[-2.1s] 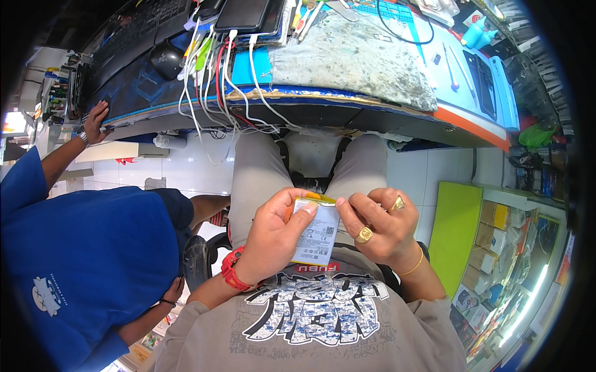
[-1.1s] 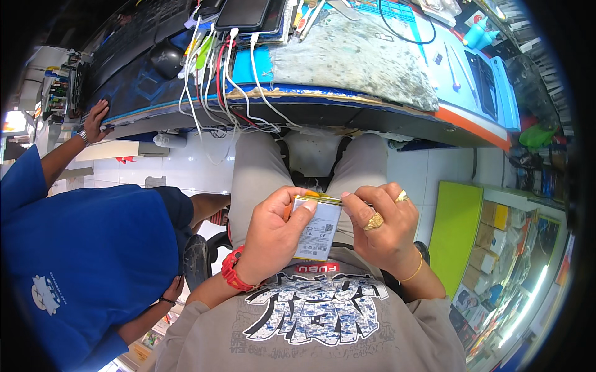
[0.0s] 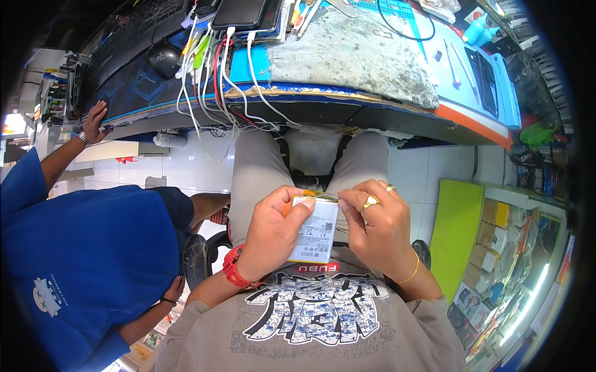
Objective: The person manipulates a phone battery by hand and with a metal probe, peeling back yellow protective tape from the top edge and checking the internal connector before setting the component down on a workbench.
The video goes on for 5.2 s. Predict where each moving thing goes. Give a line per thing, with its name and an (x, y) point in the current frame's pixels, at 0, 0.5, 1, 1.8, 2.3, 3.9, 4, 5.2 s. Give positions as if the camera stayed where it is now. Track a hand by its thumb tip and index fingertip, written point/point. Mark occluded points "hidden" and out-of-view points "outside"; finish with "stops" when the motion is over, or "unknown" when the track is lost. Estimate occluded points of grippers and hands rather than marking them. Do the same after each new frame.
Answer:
right hand: (348, 205)/(347, 198) (347, 204)/(346, 198) (349, 202)/(347, 194) (362, 211)/(352, 192) (361, 212)/(350, 192) (363, 209)/(351, 194) stops

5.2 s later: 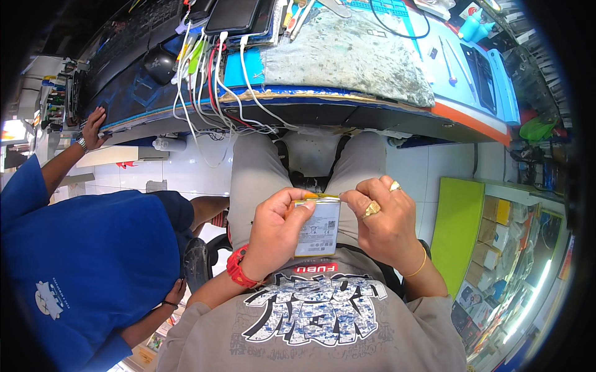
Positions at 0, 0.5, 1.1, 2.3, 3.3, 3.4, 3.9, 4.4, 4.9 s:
silver phone battery with yellow tape: (317, 227) (314, 245) (309, 253) (309, 254) (304, 258) (303, 259) (305, 258) (306, 257) (310, 258)
metal tweezers: (336, 197) (334, 218) (328, 226) (333, 223) (329, 228) (329, 228) (323, 229) (323, 226) (332, 223)
left hand: (310, 203)/(316, 198) (304, 222)/(313, 220) (303, 233)/(310, 230) (302, 231)/(310, 232) (298, 231)/(306, 234) (298, 231)/(305, 237) (299, 230)/(305, 235) (301, 233)/(307, 236) (315, 235)/(316, 215)
right hand: (363, 212)/(351, 199) (355, 233)/(344, 218) (350, 240)/(338, 228) (348, 241)/(338, 225) (339, 247)/(330, 234) (339, 248)/(329, 236) (343, 241)/(332, 228) (341, 241)/(333, 222) (331, 236)/(330, 226)

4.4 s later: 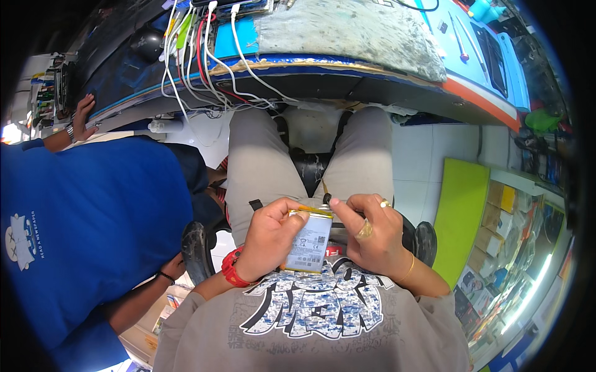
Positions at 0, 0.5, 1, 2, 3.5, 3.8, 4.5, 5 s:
silver phone battery with yellow tape: (308, 241) (313, 242) (311, 244) (316, 241) (314, 225) (322, 197) (320, 185) (317, 184)
metal tweezers: (327, 207) (336, 204) (338, 204) (344, 208) (352, 202) (364, 205) stops
left hand: (303, 214)/(310, 217) (318, 217)/(319, 195) (323, 224)/(324, 173) (309, 231)/(323, 223) (313, 215)/(312, 203) (329, 218)/(326, 212) (328, 212)/(323, 208) (327, 215)/(322, 205)
right hand: (346, 223)/(338, 203) (335, 218)/(335, 208) (332, 220)/(332, 227) (334, 217)/(334, 228) (336, 214)/(334, 222) (342, 207)/(337, 209) (341, 205)/(336, 206) (343, 203)/(338, 203)

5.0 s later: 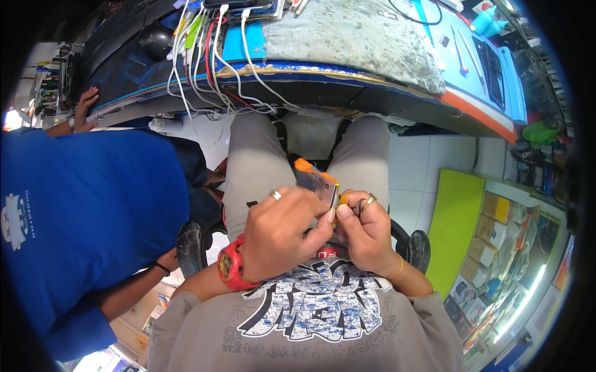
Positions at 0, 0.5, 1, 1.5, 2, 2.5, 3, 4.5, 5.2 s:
silver phone battery with yellow tape: (315, 189) (316, 205) (320, 202) (321, 202) (317, 201) (320, 194) hidden (373, 31) (371, 30)
metal tweezers: (359, 208) (351, 204) (363, 207) (363, 207) (363, 201) (371, 195) (397, 85) (386, 66) (385, 64)
left hand: (323, 219)/(319, 209) (320, 215)/(323, 177) (321, 211)/(322, 174) (321, 211)/(325, 172) (319, 214)/(324, 171) (325, 206)/(332, 165) (388, 46)/(387, 42) (371, 96)/(368, 66) (370, 94)/(367, 66)
right hand: (339, 208)/(334, 208) (334, 210)/(325, 209) (336, 215)/(344, 184) (336, 213)/(345, 179) (337, 211)/(345, 180) (342, 201)/(351, 168) (378, 63)/(392, 56) (407, 86)/(397, 59) (404, 79)/(397, 61)

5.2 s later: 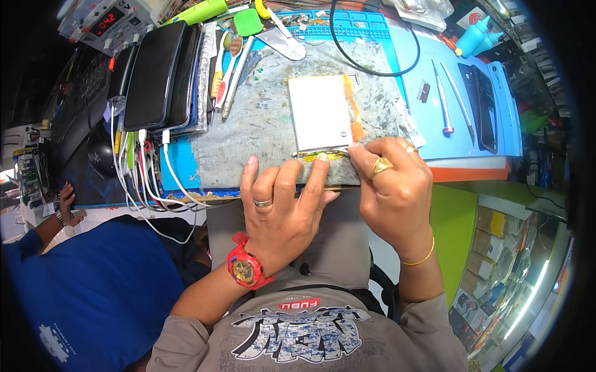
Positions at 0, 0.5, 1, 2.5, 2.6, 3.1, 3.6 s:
metal tweezers: (345, 150) (402, 136) (378, 119) (394, 135) (394, 135) hidden hidden
right hand: (368, 169)/(357, 152) (406, 155)/(406, 140) (385, 125)/(386, 118) (347, 243)/(346, 240) (337, 245)/(335, 237) (339, 230)/(342, 222) (331, 227)/(335, 219)

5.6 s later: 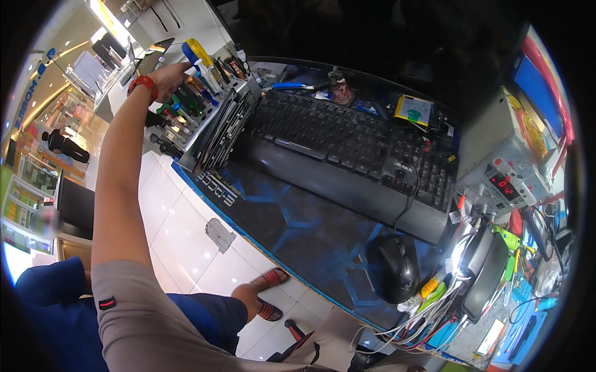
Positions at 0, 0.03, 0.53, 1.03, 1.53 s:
left hand: (192, 69)/(194, 82) (191, 72)/(193, 82) (197, 77)/(201, 78) (185, 41)/(186, 77) (131, 24)/(147, 40)

